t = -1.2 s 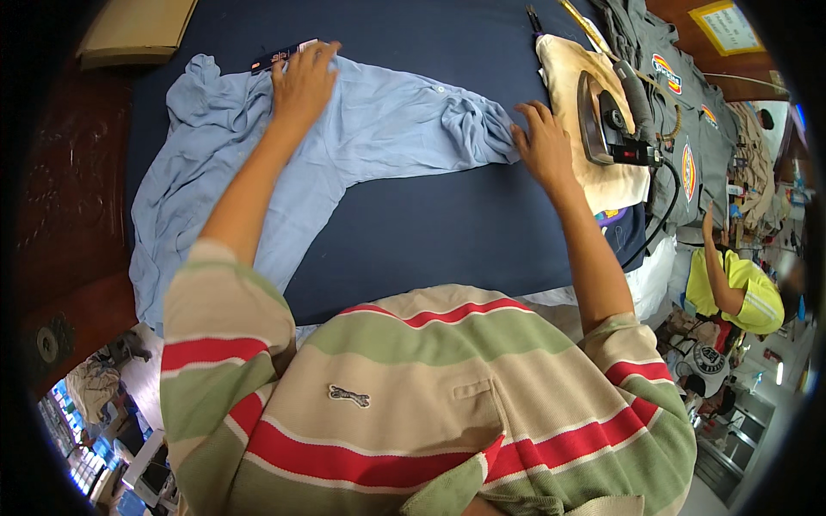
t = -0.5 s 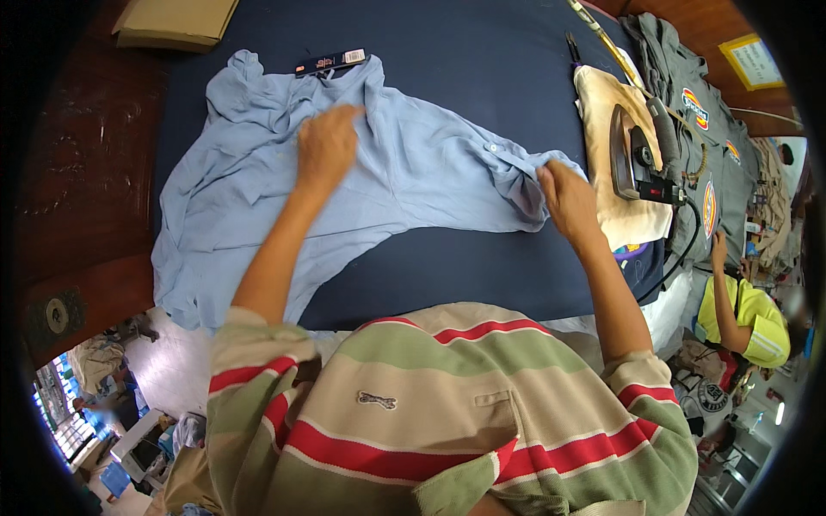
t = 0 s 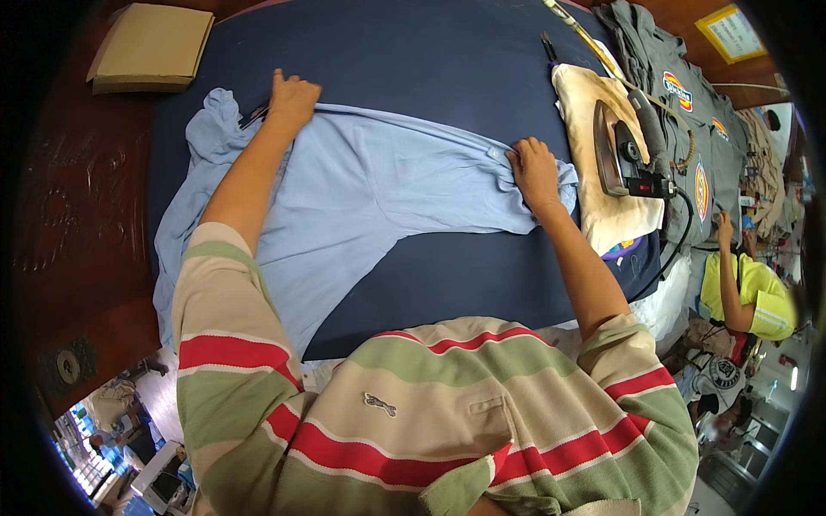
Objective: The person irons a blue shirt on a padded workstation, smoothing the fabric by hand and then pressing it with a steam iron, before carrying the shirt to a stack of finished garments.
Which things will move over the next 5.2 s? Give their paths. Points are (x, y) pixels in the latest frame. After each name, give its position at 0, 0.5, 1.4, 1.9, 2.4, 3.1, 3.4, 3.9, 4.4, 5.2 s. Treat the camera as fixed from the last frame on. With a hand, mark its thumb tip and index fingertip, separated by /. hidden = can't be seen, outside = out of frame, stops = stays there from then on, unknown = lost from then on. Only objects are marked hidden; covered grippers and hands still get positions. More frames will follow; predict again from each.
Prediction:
light blue shirt: (323, 196) (320, 198) (317, 204) (318, 201) (324, 201) (339, 197) (342, 200) (344, 195) (346, 195) (334, 193)
left hand: (309, 105)/(320, 93) (255, 122)/(235, 102) (279, 122)/(267, 105) (294, 135)/(277, 135) (300, 108)/(308, 95) (371, 109)/(374, 102) (366, 105)/(366, 98) (468, 143)/(467, 137) (487, 133)/(482, 126) (394, 237)/(398, 224)
right hand: (506, 155)/(513, 152) (512, 149)/(518, 146) (514, 150)/(520, 148) (513, 150)/(517, 147) (434, 174)/(432, 143) (442, 222)/(429, 195) unknown

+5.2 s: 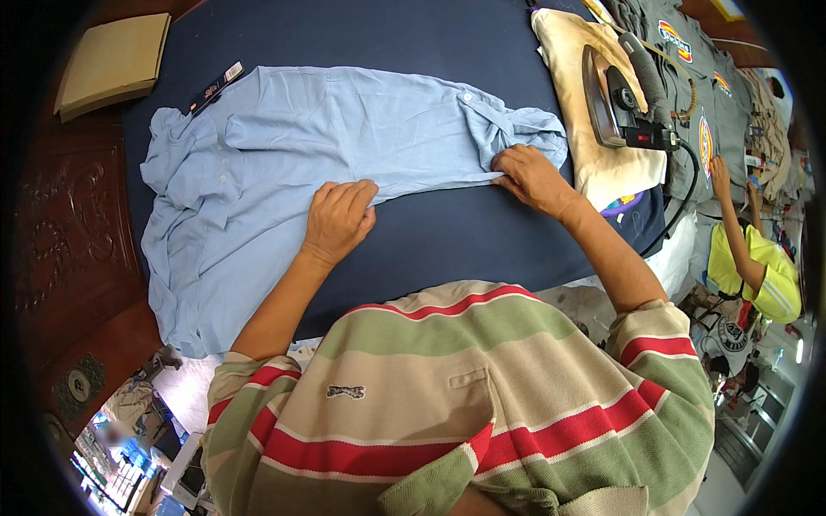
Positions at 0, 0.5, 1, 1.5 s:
left hand: (370, 205)/(372, 191) (373, 210)/(376, 204) (380, 210)/(385, 203) (370, 109)/(362, 80)
right hand: (498, 182)/(501, 173) (482, 164)/(489, 145) (447, 76)/(444, 71) (441, 139)/(446, 106)

